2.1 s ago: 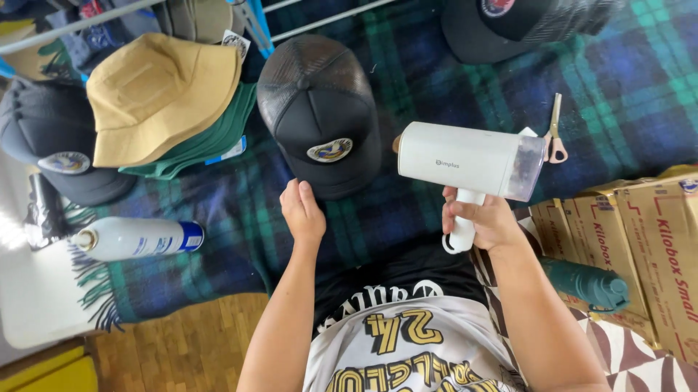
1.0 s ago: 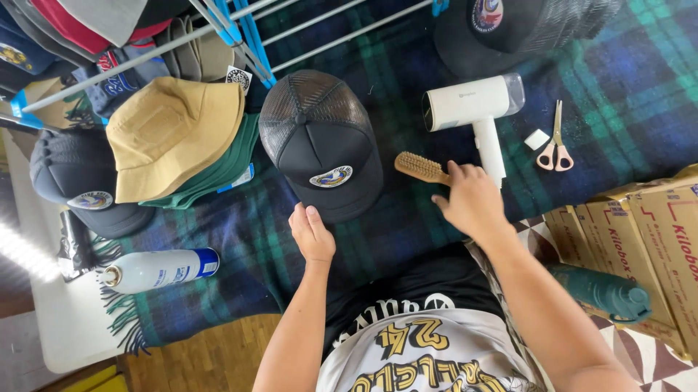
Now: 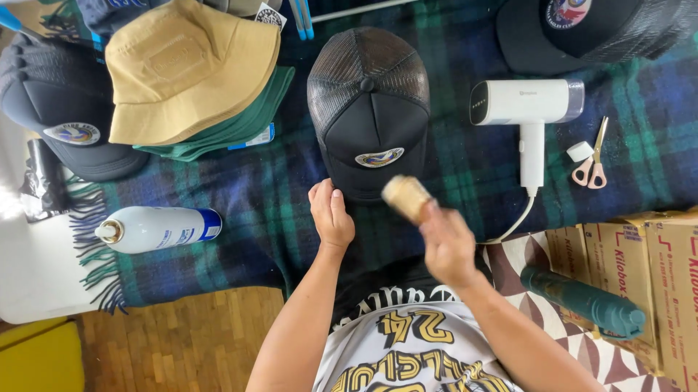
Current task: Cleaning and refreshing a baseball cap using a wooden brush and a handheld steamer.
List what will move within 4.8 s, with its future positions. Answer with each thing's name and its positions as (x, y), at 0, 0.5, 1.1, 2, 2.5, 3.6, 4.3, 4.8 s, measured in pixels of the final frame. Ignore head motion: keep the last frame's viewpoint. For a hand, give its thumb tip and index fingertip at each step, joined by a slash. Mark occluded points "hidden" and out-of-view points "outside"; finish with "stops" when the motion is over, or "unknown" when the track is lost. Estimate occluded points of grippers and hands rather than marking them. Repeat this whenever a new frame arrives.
wooden brush: (413, 203) (361, 203) (381, 223) (403, 98) (417, 39) (358, 122) (475, 155) (464, 192)
left hand: (333, 191)/(346, 188) (302, 202)/(304, 171) (307, 202)/(301, 169) (337, 203)/(332, 167) (337, 199)/(332, 168) (336, 199)/(335, 171) (344, 193)/(327, 168) (332, 185)/(333, 171)
right hand: (425, 226)/(429, 204) (392, 213)/(370, 200) (412, 235)/(393, 225) (428, 129)/(418, 102) (456, 68)/(436, 31) (392, 152)/(370, 135) (489, 178)/(490, 153) (466, 214)/(462, 202)

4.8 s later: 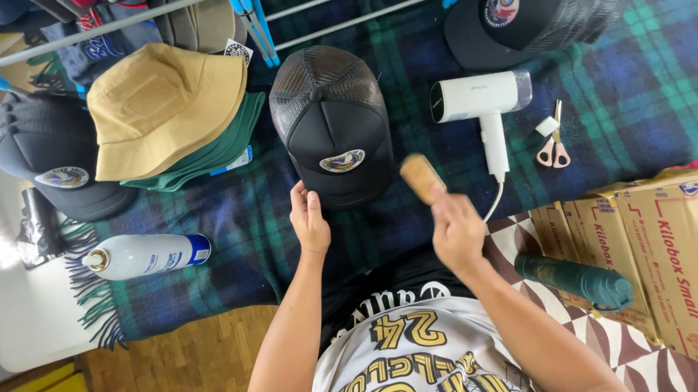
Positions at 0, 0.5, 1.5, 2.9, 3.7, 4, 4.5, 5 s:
wooden brush: (426, 183) (450, 160) stops
black trucker cap with round patch: (332, 125) (331, 123) (376, 205) (505, 7) (509, 16) (512, 10) (491, 26) (491, 26)
left hand: (310, 195)/(311, 182) (307, 184)/(309, 178) (367, 258)/(362, 229) (319, 207)/(312, 201) (320, 205)/(311, 197) (320, 203)/(311, 199) (318, 205)/(308, 199) (188, 294)/(188, 291)
right hand: (437, 205)/(432, 195) (425, 170)/(419, 155) (435, 187)/(445, 155) (444, 47)/(470, 39) (512, 2)/outside (506, 5)/outside (368, 183)/(382, 155) (352, 200)/(358, 174)

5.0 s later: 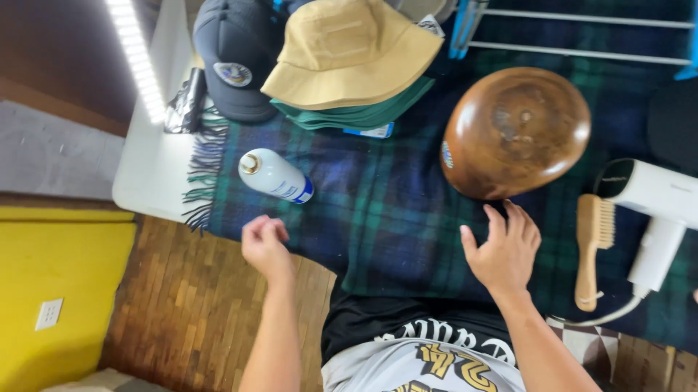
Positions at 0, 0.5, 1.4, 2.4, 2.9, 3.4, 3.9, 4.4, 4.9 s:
black trucker cap with round patch: (234, 57) (234, 57) (157, 19) (490, 237) (502, 263) (511, 265) (516, 256) stops
left hand: (277, 226)/(279, 224) (223, 123)/(229, 121) (146, 67)/(137, 59) (468, 301)/(465, 255) (492, 274)/(486, 251) (490, 273)/(483, 237) (490, 286)/(484, 281) (485, 282)/(474, 264) (479, 274)/(477, 268)
right hand: (464, 226)/(487, 206) (467, 227)/(490, 206) (467, 230)/(489, 210) (497, 310)/(526, 285) (539, 305)/(534, 298) (537, 297)/(565, 291) (518, 251)/(503, 266) stops

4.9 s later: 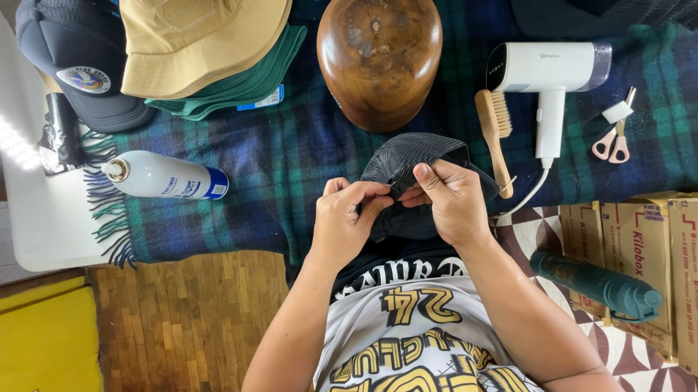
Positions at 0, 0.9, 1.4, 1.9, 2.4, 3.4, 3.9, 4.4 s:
black trucker cap with round patch: (420, 174) (422, 178) (425, 179) (424, 182) (502, 78) (385, 64) (384, 71) (383, 72)
left hand: (390, 198)/(386, 193) (403, 197)/(390, 209) (410, 202)/(396, 214) (413, 204)/(408, 221) (389, 118)/(299, 39) (310, 40)/outside outside (295, 17)/(334, 10)
right hand: (419, 167)/(416, 187) (404, 183)/(405, 187) (402, 191)/(407, 190) (435, 194)/(446, 178) (494, 164)/(531, 125) (438, 62)/(456, 10) outside (431, 41)/outside

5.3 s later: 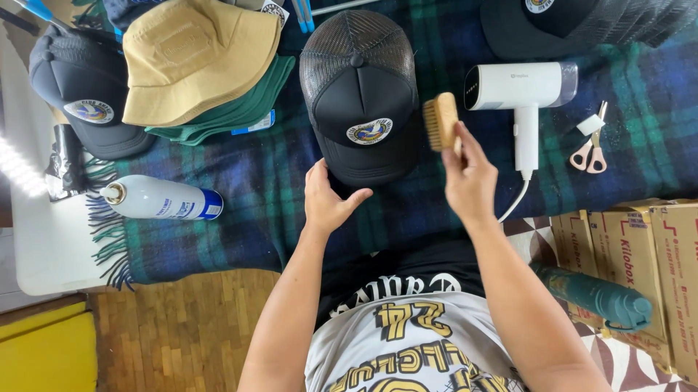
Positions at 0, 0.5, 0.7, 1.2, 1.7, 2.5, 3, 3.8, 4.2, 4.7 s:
wooden brush: (445, 128) (438, 142) (405, 153) (440, 135) (309, 141) (345, 171) (405, 162) (405, 121) (404, 72) (341, 114)
left hand: (370, 193)/(333, 160) (369, 190)/(333, 160) (371, 193)/(332, 161) (368, 191)/(335, 162) (362, 183)/(334, 173) (358, 187)/(338, 174) (344, 176)/(341, 175) (338, 170)/(334, 179) stops
right hand: (447, 149)/(459, 125) (430, 168)/(439, 155) (405, 179)/(413, 156) (446, 157)/(450, 134) (321, 157)/(307, 138) (358, 188)/(369, 187) (417, 178)/(425, 180) (413, 153)/(420, 124) (407, 106)/(413, 74) (366, 140)/(339, 115)

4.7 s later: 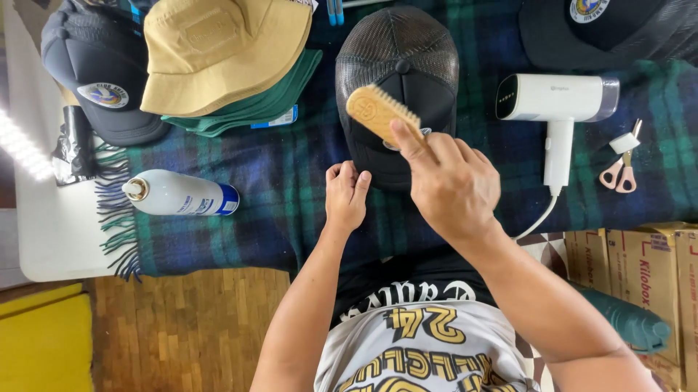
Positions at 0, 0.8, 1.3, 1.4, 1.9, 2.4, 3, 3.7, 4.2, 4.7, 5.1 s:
white handheld steamer: (557, 100) (557, 100) (557, 100) (557, 100) (557, 100) (557, 100) (557, 100) (559, 113) (496, 170) (481, 182) (485, 187)
wooden brush: (389, 121) (471, 157) (397, 210) (405, 206) (401, 211) (538, 142) (504, 193) stops
left hand: (366, 173)/(360, 182) (390, 194)/(362, 179) (384, 197)/(356, 178) (378, 194)/(355, 182) (383, 193)/(358, 178) (387, 193)/(358, 176) (394, 196)/(341, 145) (393, 196)/(341, 145) (378, 184)/(343, 139) (370, 17)/(386, 10) outside/(394, 18)
right hand: (417, 152)/(392, 124) (480, 182)/(477, 185) (401, 220)/(391, 207) (409, 213)/(398, 200) (405, 226)/(387, 211) (511, 165)/(522, 138) (550, 145)/(600, 131) (534, 148)/(534, 137) (481, 218)/(485, 221) (465, 223)/(472, 208) (464, 220)/(484, 194)

